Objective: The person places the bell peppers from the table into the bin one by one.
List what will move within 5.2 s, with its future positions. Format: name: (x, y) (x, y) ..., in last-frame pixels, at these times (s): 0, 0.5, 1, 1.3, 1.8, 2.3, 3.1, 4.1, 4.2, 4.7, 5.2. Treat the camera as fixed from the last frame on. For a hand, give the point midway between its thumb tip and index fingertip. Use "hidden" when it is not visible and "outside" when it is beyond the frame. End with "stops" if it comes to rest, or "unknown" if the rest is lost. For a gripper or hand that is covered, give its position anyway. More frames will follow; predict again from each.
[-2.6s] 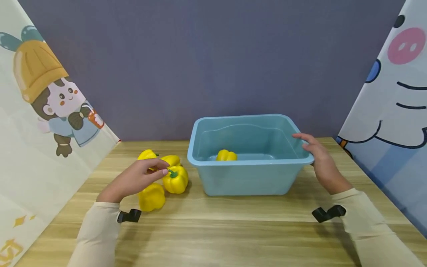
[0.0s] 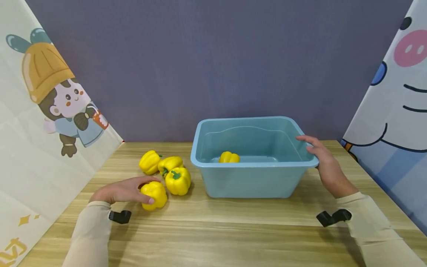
yellow bell pepper: (154, 196) (155, 192) (156, 191) (156, 191) (156, 190) (156, 189) (155, 186) (155, 179) (155, 178) (158, 176) (158, 177)
left hand: (156, 192) (155, 187) (156, 189) (157, 189) (158, 189) (157, 188) (154, 186) (154, 178) (154, 177) (158, 176) (158, 177)

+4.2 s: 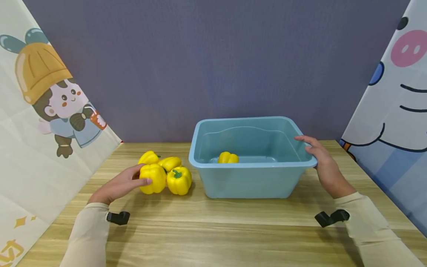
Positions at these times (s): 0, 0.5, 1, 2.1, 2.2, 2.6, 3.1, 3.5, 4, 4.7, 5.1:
yellow bell pepper: (153, 179) (156, 177) (157, 178) (166, 170) (168, 169) (168, 164) (169, 158) (169, 155) (172, 154) (170, 146) (171, 144)
left hand: (152, 178) (156, 177) (157, 177) (166, 169) (167, 167) (167, 163) (168, 154) (168, 151) (170, 151) (167, 143) (169, 140)

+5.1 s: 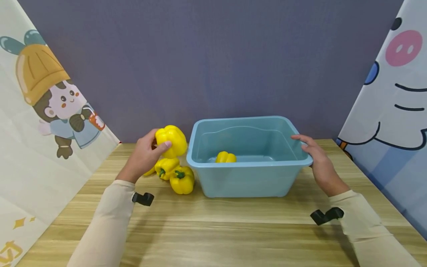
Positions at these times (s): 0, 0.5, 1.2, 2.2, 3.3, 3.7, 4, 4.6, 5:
yellow bell pepper: (171, 142) (175, 135) (182, 134) (201, 130) (228, 122) (231, 118) (235, 113) (244, 116) (249, 120)
left hand: (169, 139) (175, 132) (182, 130) (201, 127) (230, 120) (234, 115) (238, 110) (247, 115) (252, 119)

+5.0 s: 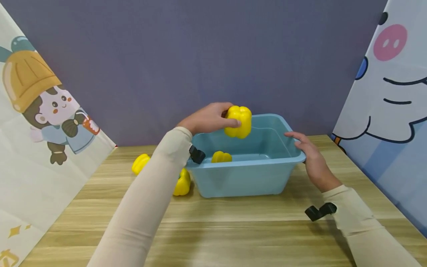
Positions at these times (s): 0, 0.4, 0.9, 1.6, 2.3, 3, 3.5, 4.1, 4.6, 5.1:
yellow bell pepper: (238, 122) (242, 126) (248, 132) (253, 137) (263, 140) hidden hidden hidden hidden hidden
left hand: (242, 120) (246, 125) (252, 131) (258, 136) (270, 134) (264, 131) (258, 141) (252, 145) (246, 142) (236, 144)

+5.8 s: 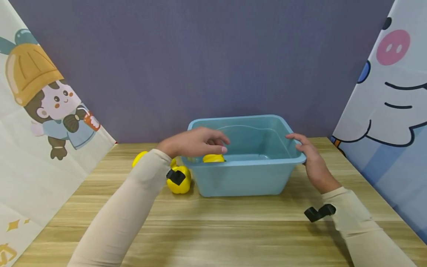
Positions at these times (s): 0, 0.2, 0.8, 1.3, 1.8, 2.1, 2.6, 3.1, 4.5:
left hand: (230, 149) (227, 146) (216, 146) (203, 145) (191, 147) (187, 146) (181, 145) (170, 138) (141, 153)

